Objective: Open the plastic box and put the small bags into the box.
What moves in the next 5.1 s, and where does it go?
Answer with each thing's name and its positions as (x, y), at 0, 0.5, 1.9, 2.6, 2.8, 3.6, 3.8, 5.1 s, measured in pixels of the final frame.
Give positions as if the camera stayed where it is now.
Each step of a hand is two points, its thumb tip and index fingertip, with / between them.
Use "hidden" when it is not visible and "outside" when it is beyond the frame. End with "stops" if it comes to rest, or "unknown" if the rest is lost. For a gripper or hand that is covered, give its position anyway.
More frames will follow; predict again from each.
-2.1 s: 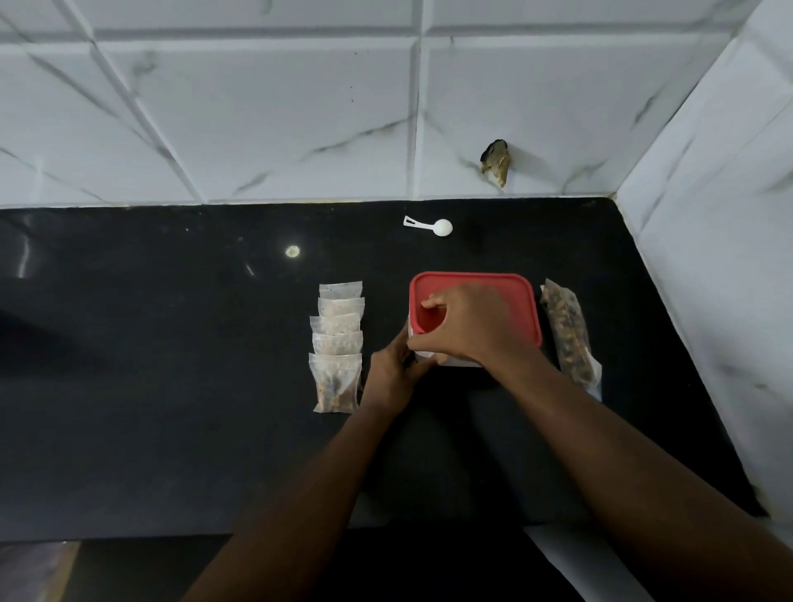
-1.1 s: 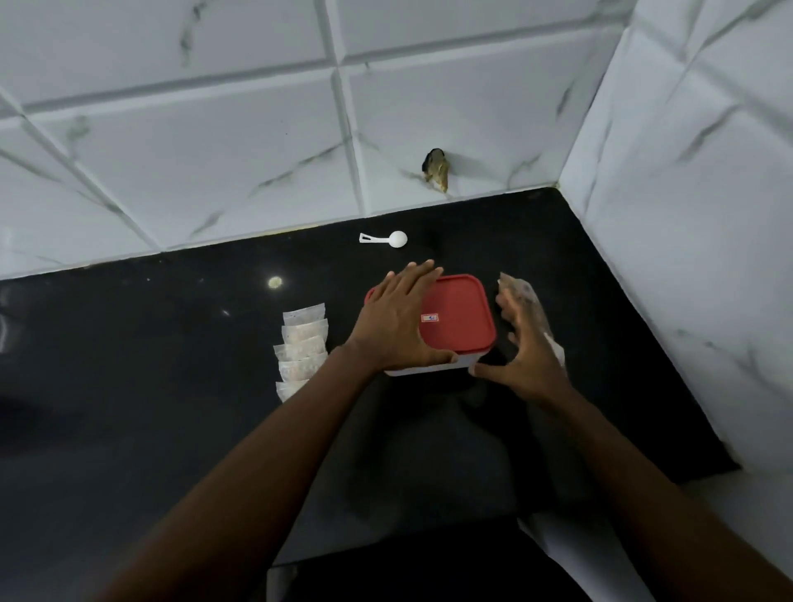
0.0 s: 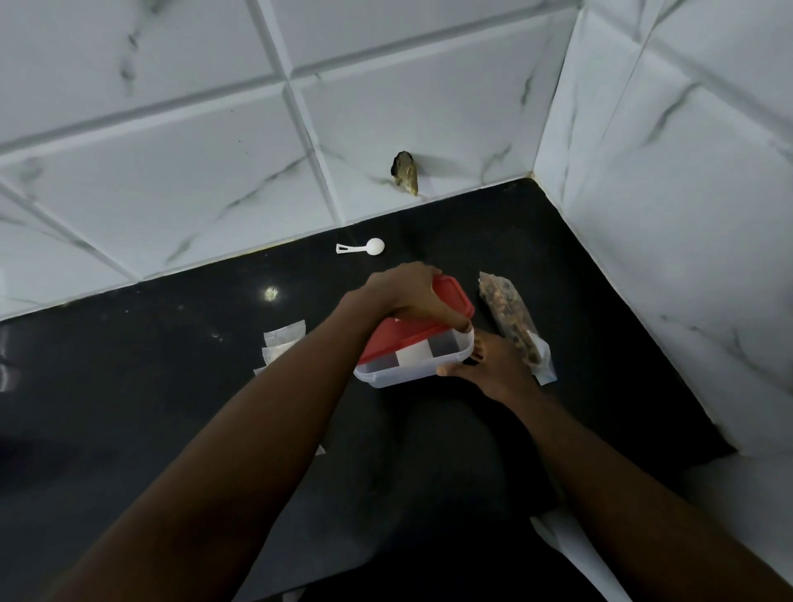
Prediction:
red plastic lid: (413, 323) (406, 325) (397, 291) (346, 224) (342, 239) (416, 222) (433, 234) (439, 252)
left hand: (466, 323)/(440, 271) (470, 347)/(436, 261) (446, 278)/(430, 253) (316, 166)/(357, 168) (298, 209)/(326, 189) (357, 229)/(360, 216) (379, 236)/(377, 233) (367, 268)/(359, 262)
right hand: (442, 369)/(452, 338) (463, 346)/(474, 289) (456, 361)/(455, 296) (409, 257)/(407, 274) (410, 270)/(400, 275) (463, 199)/(464, 194) (474, 215)/(476, 212) (412, 252)/(409, 241)

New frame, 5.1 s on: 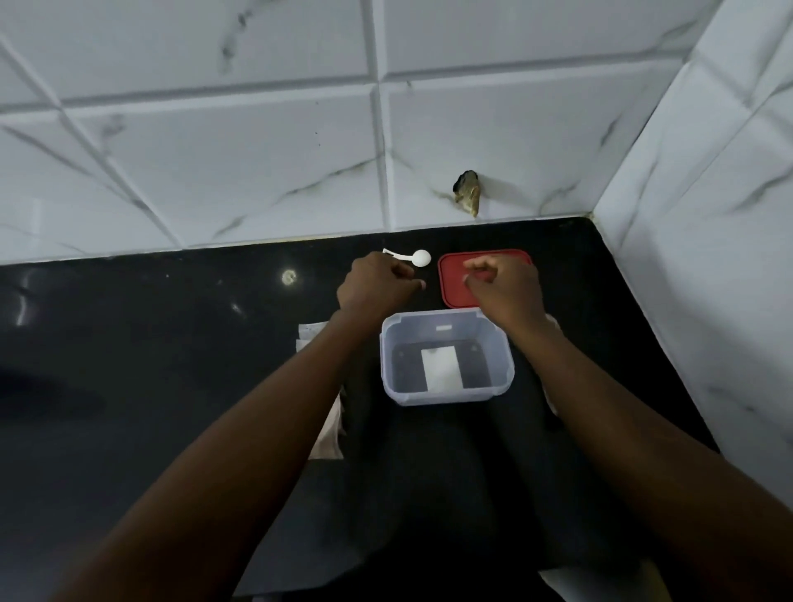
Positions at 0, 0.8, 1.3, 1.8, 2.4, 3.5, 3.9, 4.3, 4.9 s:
long clear bag of nuts: (551, 372) (551, 372) (551, 372) (563, 369) (551, 366) (451, 301) (440, 326) (444, 342) (442, 348)
left hand: (421, 282)/(412, 274) (428, 354)/(422, 340) (528, 349)/(524, 326) (551, 360)/(577, 335) (530, 350)/(557, 330) (407, 303)/(411, 287) (400, 327)/(400, 312) (422, 338)/(415, 329) (408, 348)/(399, 339)
right hand: (468, 275)/(466, 263) (463, 351)/(460, 331) (554, 361)/(563, 350) (542, 386)/(578, 364) (553, 394)/(578, 372) (512, 304)/(507, 293) (482, 319)/(486, 305) (473, 331)/(475, 330) (463, 339)/(468, 329)

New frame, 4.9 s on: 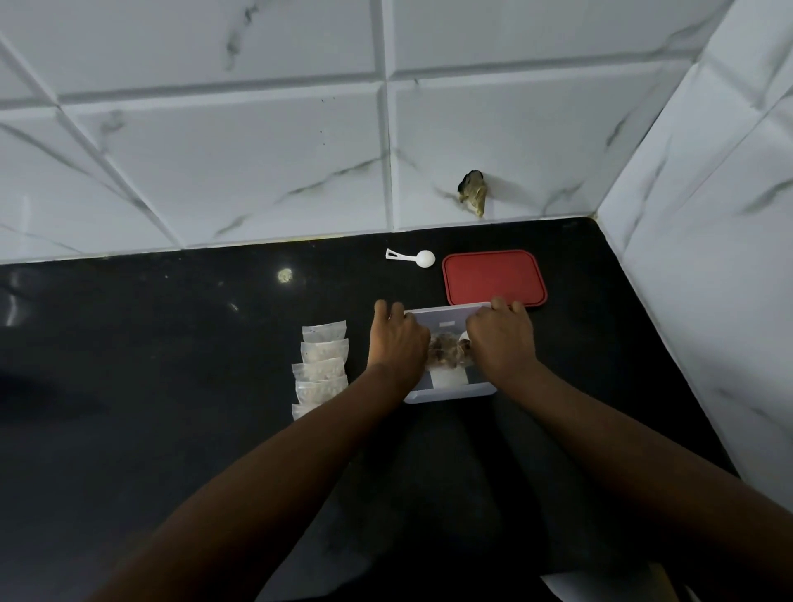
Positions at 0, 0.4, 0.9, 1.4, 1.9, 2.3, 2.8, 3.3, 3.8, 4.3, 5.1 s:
long clear bag of nuts: (449, 350) (455, 354) (455, 349) (447, 344) (450, 348) (466, 346) stops
small translucent sachet: (301, 411) (301, 411) (301, 411) (301, 411) (301, 411) (301, 411) (305, 441) (325, 400) (423, 354) (423, 367) (419, 364)
left hand: (415, 350)/(405, 341) (443, 359)/(448, 343) (435, 367)/(436, 343) (437, 375)/(442, 345) (430, 361)/(433, 349) (344, 354)/(348, 346) (309, 420)/(318, 398) (326, 381)/(332, 382) (416, 331)/(419, 327) (412, 343)/(414, 335) (317, 377)/(327, 365)
right hand: (471, 341)/(475, 330) (467, 354)/(473, 349) (474, 349)/(471, 341) (468, 365)/(464, 348) (463, 350)/(457, 342) (374, 357)/(363, 344) (330, 414)/(324, 400) (357, 379)/(345, 379) (443, 328)/(435, 325) (443, 347)/(431, 346) (347, 370)/(335, 355)

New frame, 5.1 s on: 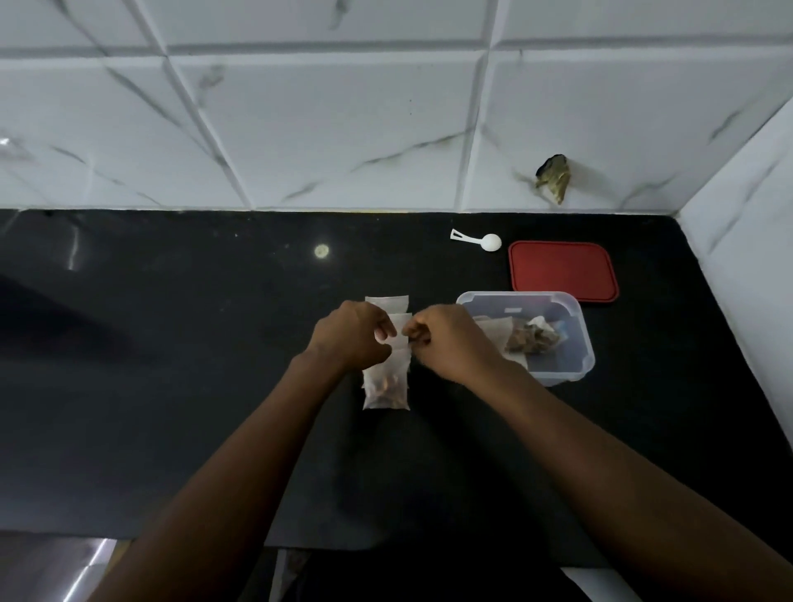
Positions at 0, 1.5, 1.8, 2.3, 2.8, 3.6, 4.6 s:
small translucent sachet: (387, 380) (541, 329) (560, 347) (541, 344) (531, 338) stops
small translucent sachet: (397, 353) (397, 353) (397, 353) (397, 353) (397, 353) (380, 370) (501, 325)
left hand: (384, 346)/(394, 336) (519, 311)/(520, 300) (540, 327)/(544, 315) (520, 323)/(525, 312) (471, 313)/(472, 304) (366, 349)/(373, 339) (483, 310)/(489, 305)
right hand: (415, 343)/(404, 327) (535, 309)/(533, 302) (558, 327)/(553, 319) (549, 327)/(536, 323) (496, 307)/(489, 295) (406, 351)/(398, 342) (522, 308)/(514, 302)

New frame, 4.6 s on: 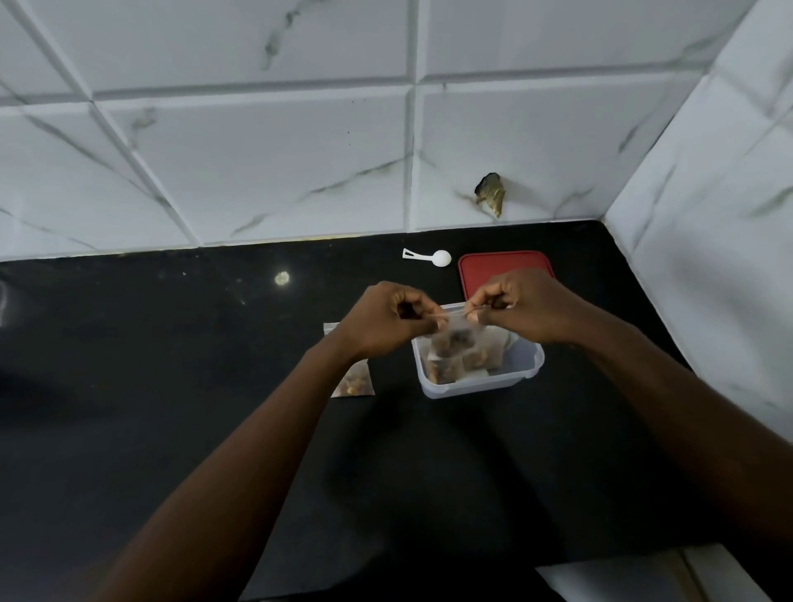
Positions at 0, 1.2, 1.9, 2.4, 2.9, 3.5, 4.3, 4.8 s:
small translucent sachet: (454, 338) (445, 369) stops
small translucent sachet: (354, 380) (354, 380) (351, 350) (434, 320) (504, 345) (494, 352) (501, 353) (501, 353)
small translucent sachet: (331, 329) (331, 329) (331, 329) (331, 329) (331, 329) (331, 329) (331, 329) (342, 353)
left hand: (436, 325)/(441, 319) (346, 355)/(349, 334) (340, 344)/(343, 337) (423, 304)/(425, 299) (496, 336)/(501, 326) (489, 337)/(488, 324) (338, 333)/(340, 311) (330, 340)/(335, 331)
right hand: (471, 319)/(463, 314) (371, 339)/(364, 330) (366, 343)/(363, 340) (446, 308)/(444, 300) (528, 333)/(516, 321) (505, 330)/(499, 313) (372, 321)/(365, 311) (352, 337)/(353, 329)

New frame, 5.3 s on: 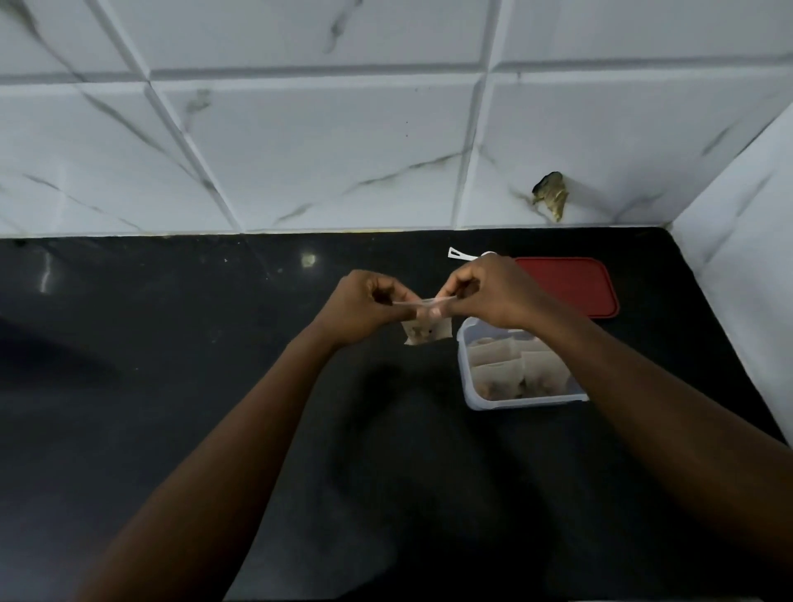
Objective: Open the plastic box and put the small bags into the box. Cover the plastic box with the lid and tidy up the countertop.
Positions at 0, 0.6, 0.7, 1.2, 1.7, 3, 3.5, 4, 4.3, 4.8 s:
red plastic lid: (565, 285) (565, 285) (565, 285) (565, 285) (565, 285) (568, 285) (561, 284) (539, 266) (535, 317) (531, 349)
small translucent sachet: (426, 323) (556, 366) (564, 372) (535, 379) (531, 378) (531, 373) (531, 373) (531, 373) (531, 373) hidden
left hand: (413, 312)/(414, 307) (537, 341)/(534, 336) (543, 350)/(544, 347) (530, 375)/(521, 371) (522, 374)/(514, 374) (531, 288)/(523, 295) (535, 264)/(522, 275) (465, 241)/(477, 257) (465, 327)/(465, 313) (468, 367)/(470, 346)
right hand: (437, 314)/(438, 307) (569, 347)/(568, 335) (573, 356)/(573, 345) (539, 381)/(539, 375) (533, 377)/(534, 371) (600, 298)/(610, 285) (602, 275)/(605, 279) (619, 244)/(598, 261) (605, 305)/(604, 293) (594, 353)/(598, 324)

